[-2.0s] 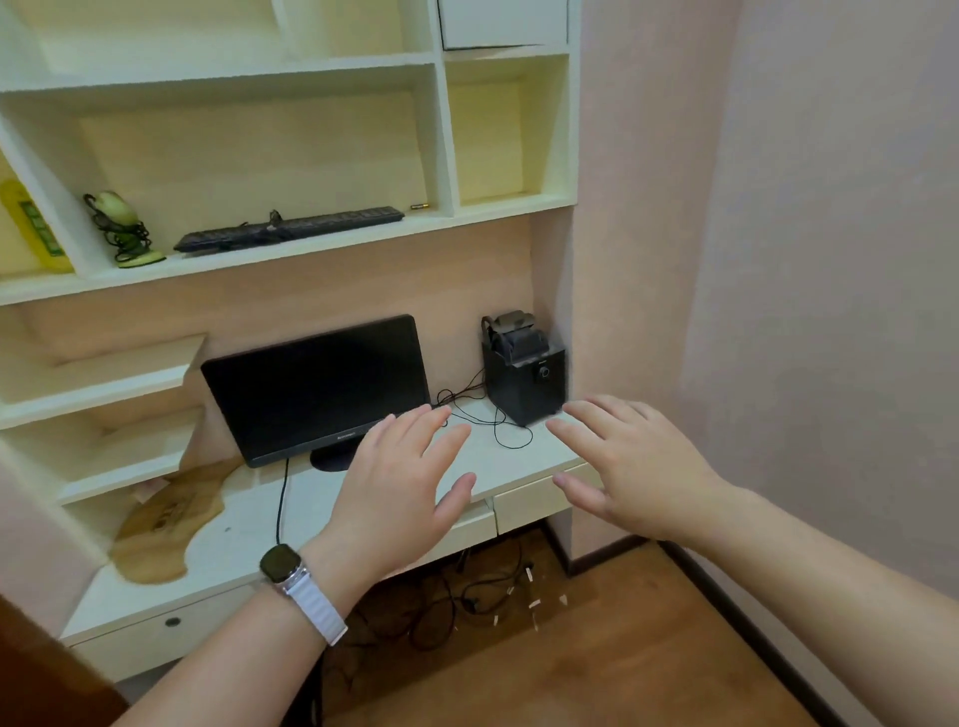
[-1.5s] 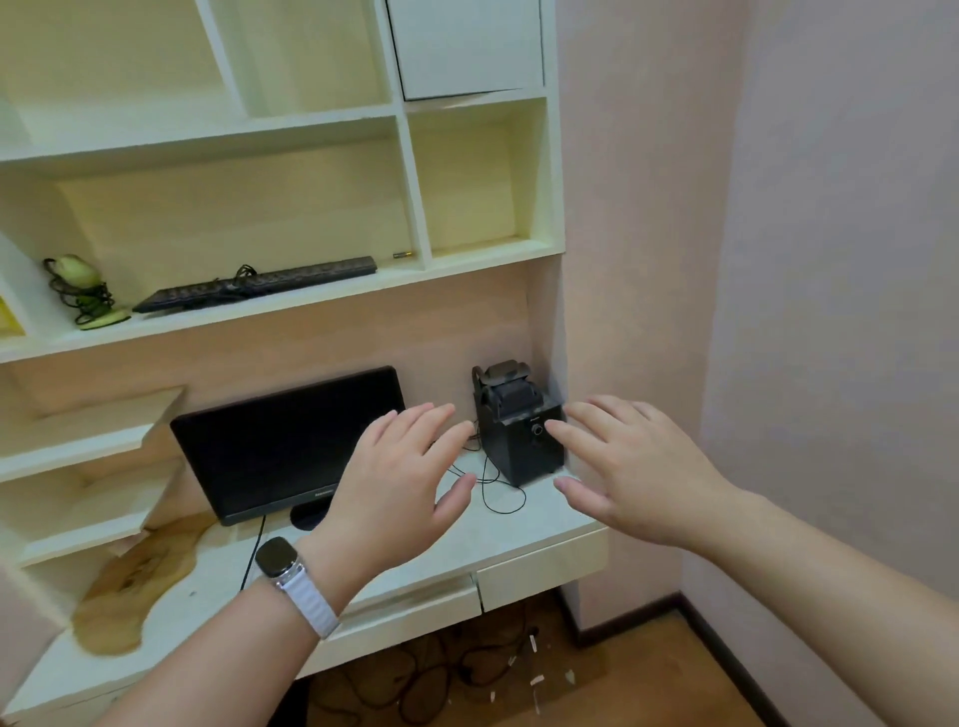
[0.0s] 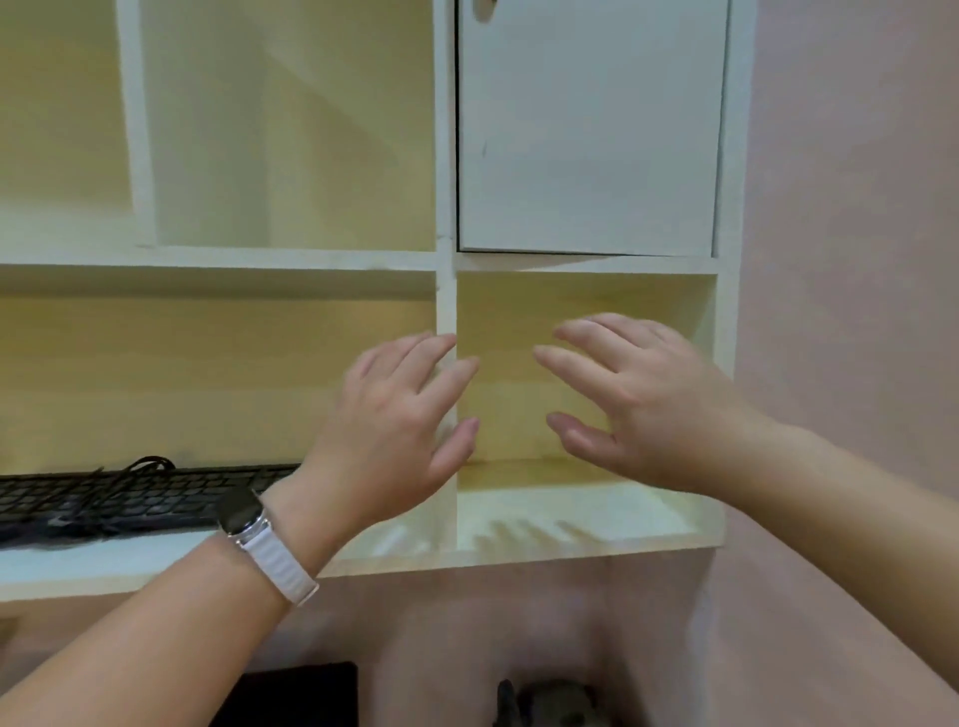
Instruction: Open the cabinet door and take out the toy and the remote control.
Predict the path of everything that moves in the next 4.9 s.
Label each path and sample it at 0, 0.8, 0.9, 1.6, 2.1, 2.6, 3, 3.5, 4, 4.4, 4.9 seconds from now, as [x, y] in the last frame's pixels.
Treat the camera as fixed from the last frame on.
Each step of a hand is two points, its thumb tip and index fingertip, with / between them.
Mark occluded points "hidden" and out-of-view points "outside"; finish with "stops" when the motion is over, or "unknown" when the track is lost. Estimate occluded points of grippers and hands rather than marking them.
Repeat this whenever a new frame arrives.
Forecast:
white cabinet door: [590, 127] [592, 41] [587, 40] outside outside outside outside stops
white and purple toy bubble gun: hidden hidden hidden [611, 161] [611, 161] [611, 161] [611, 161] [605, 181] [614, 175] [609, 112] [696, 57]
large black remote control: hidden hidden hidden hidden [638, 198] [638, 198] [638, 198] [638, 198] [611, 211] [603, 180] [660, 196]
left hand: [467, 416]/[460, 365] [461, 324]/[462, 285] [462, 326]/[463, 290] [461, 327]/[469, 273] [530, 320]/[521, 273] [531, 316]/[526, 270] [578, 227]/[577, 193] [584, 231]/[595, 181] [578, 202]/[574, 198] [590, 116]/[569, 116] [607, 92]/[581, 61]
right hand: [555, 411]/[552, 351] [474, 252]/[462, 211] [471, 249]/[469, 211] [534, 218]/[528, 186] [872, 150]/[894, 103] outside [728, 232]/[751, 209] [611, 225]/[628, 192] [638, 196]/[623, 188] [643, 206]/[648, 184] [681, 191]/[696, 181]

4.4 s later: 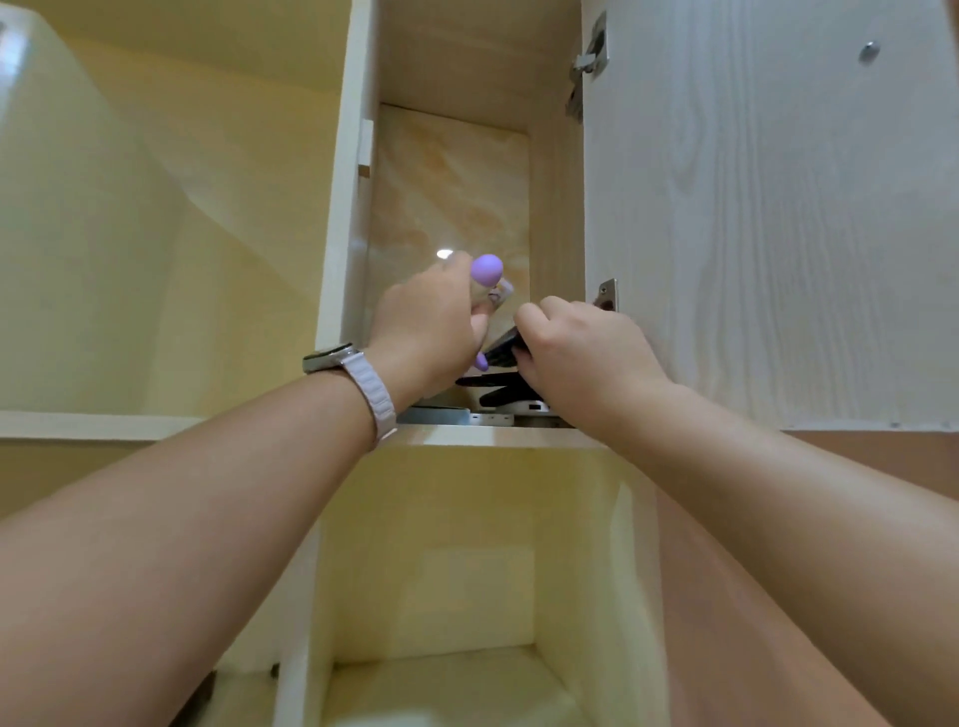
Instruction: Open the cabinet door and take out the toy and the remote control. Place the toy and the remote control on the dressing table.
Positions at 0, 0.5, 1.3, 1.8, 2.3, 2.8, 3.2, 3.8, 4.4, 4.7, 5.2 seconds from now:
white and purple toy bubble gun: [482, 300] [500, 290] hidden hidden hidden hidden hidden hidden hidden hidden hidden
large black remote control: [506, 346] [554, 379] outside hidden hidden hidden hidden hidden hidden hidden hidden
left hand: [490, 288]/[471, 285] [482, 279]/[456, 248] [160, 616]/[170, 501] unknown
right hand: [550, 373]/[550, 355] [572, 375]/[589, 366] outside unknown

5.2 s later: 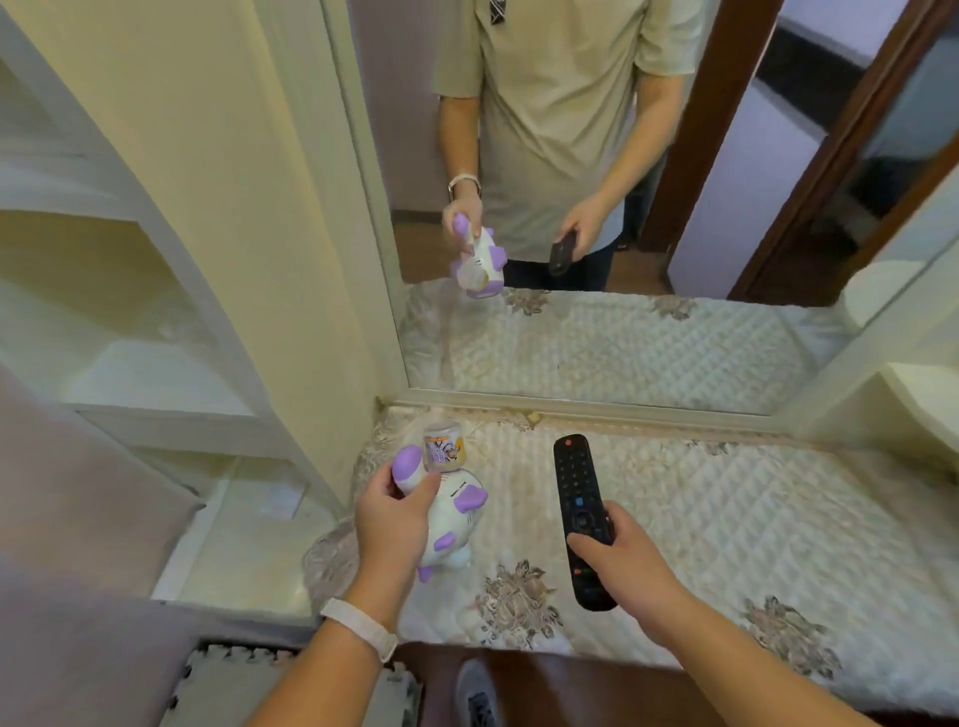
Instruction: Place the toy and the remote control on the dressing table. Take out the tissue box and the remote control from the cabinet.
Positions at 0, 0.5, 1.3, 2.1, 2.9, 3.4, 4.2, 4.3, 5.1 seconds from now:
white and purple toy bubble gun: [451, 505] [441, 456] [440, 448] [435, 448] [435, 448] [435, 448] hidden hidden hidden
large black remote control: [584, 520] [526, 490] [510, 483] [495, 463] [495, 463] [495, 463] hidden hidden hidden
left hand: [436, 473]/[428, 465] [420, 433]/[408, 437] [416, 442]/[393, 439] [423, 489]/[416, 467] outside unknown
right hand: [570, 536]/[572, 519] [502, 482]/[511, 472] [496, 473]/[505, 462] [498, 487]/[503, 473] outside/[454, 667] outside unknown

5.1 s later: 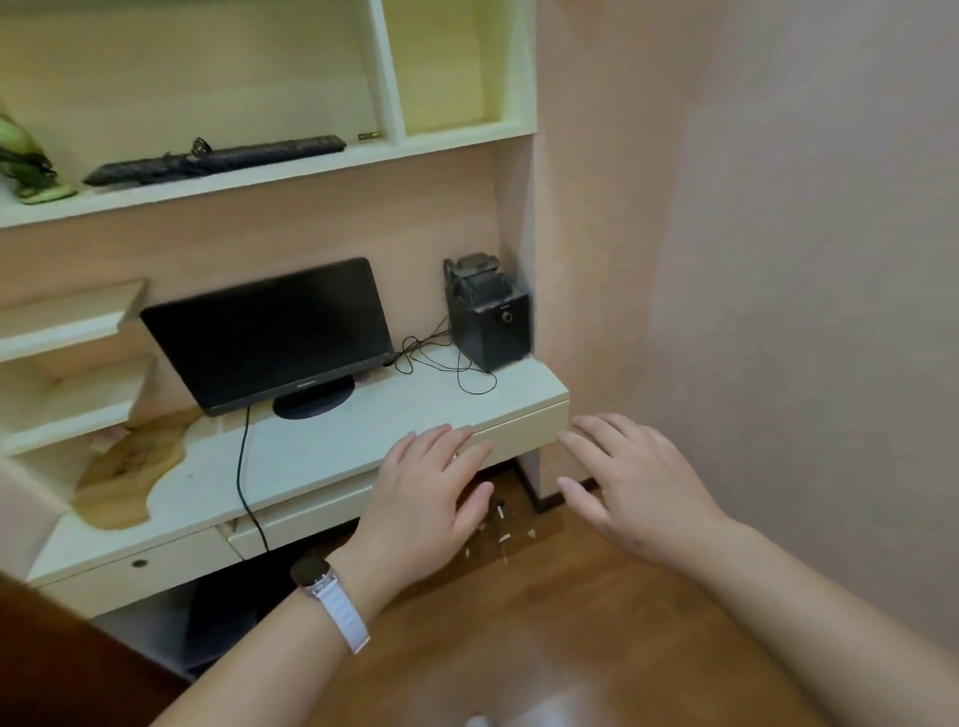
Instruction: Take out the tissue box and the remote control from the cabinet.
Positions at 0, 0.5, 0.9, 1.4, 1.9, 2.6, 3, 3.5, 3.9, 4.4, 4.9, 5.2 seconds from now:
light blue box: hidden hidden hidden outside outside outside outside outside outside outside [471, 114] [501, 191]
slim black remote with colored buttons: hidden hidden hidden outside outside outside outside outside outside [498, 46] [520, 148] [540, 219]
left hand: [484, 484]/[484, 450] [423, 341]/[425, 321] [404, 275]/[407, 260] [414, 166]/[414, 147] outside outside outside outside outside [425, 27]/[419, 13] [470, 145]/[466, 133] [499, 217]/[498, 214]
right hand: [568, 481]/[573, 446] [477, 331]/[487, 310] [448, 263]/[458, 247] [456, 149]/[462, 133] outside outside outside outside outside [491, 40]/[494, 51] [509, 141]/[511, 147] [530, 212]/[526, 211]

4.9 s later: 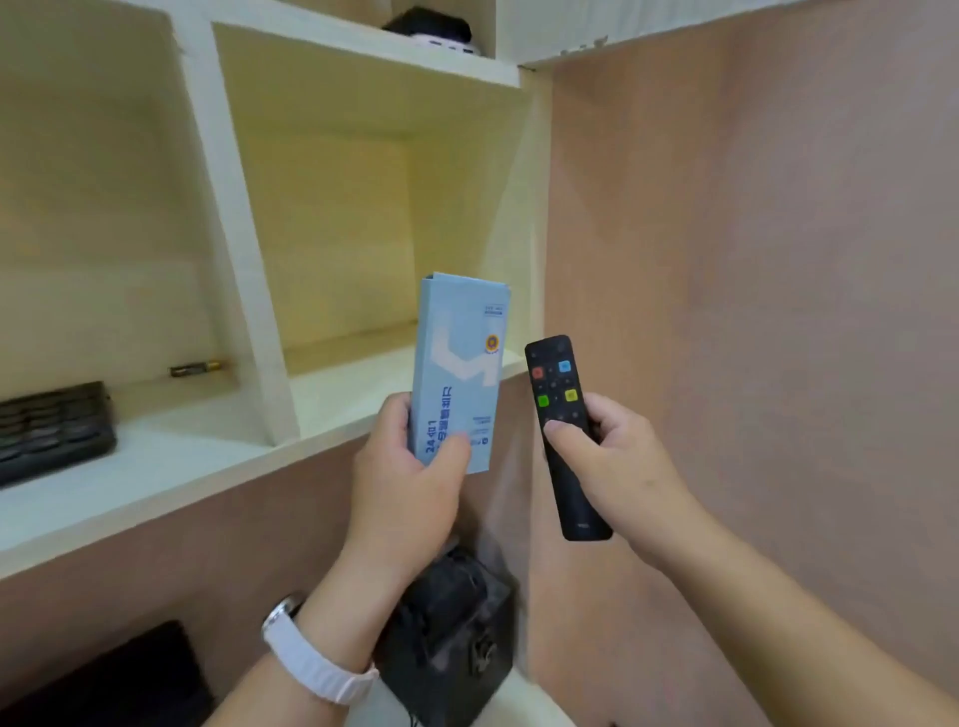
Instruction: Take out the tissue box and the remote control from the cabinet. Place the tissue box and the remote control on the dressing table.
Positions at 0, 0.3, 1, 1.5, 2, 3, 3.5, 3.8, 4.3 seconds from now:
light blue box: [460, 375] [540, 532] outside hidden hidden hidden hidden hidden hidden
slim black remote with colored buttons: [566, 435] [653, 611] outside hidden hidden hidden hidden hidden hidden
left hand: [457, 431]/[452, 417] [539, 590]/[531, 575] outside unknown
right hand: [550, 428]/[550, 436] [628, 592]/[619, 592] outside unknown

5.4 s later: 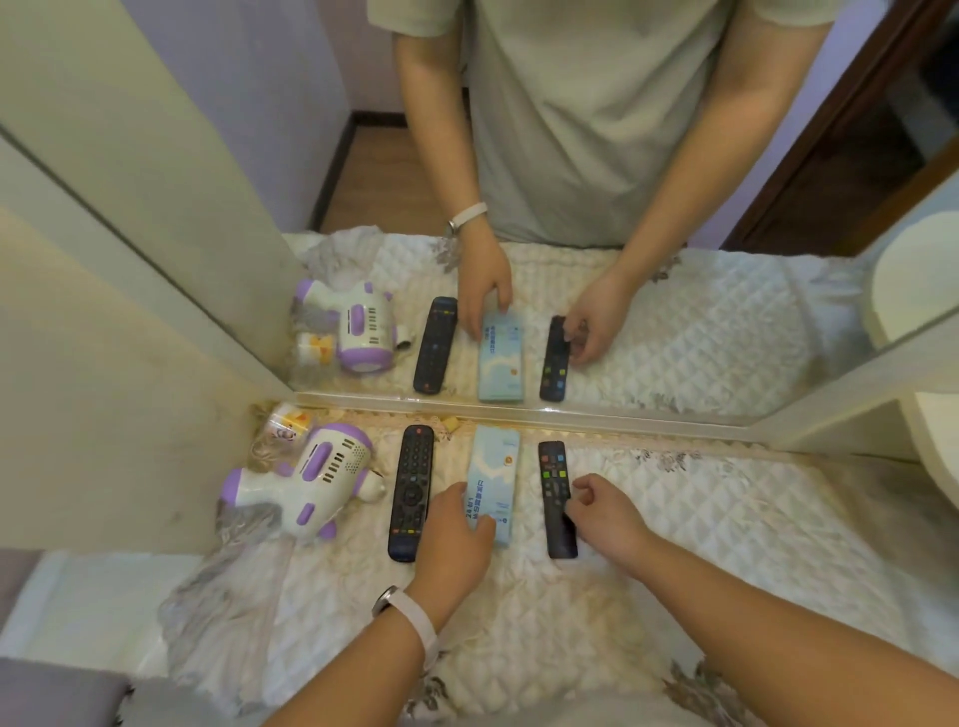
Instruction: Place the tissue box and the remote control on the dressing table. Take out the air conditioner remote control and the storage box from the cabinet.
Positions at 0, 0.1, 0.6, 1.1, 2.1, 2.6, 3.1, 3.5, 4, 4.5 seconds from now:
light blue box: [491, 483] [494, 485] [528, 517] [528, 517] hidden hidden hidden hidden hidden hidden
left hand: [486, 514]/[473, 489] [489, 522]/[470, 489] [538, 574]/[507, 523] outside unknown
right hand: [568, 502]/[571, 486] [581, 507]/[583, 489] [604, 539]/[589, 497] outside/[464, 713] unknown

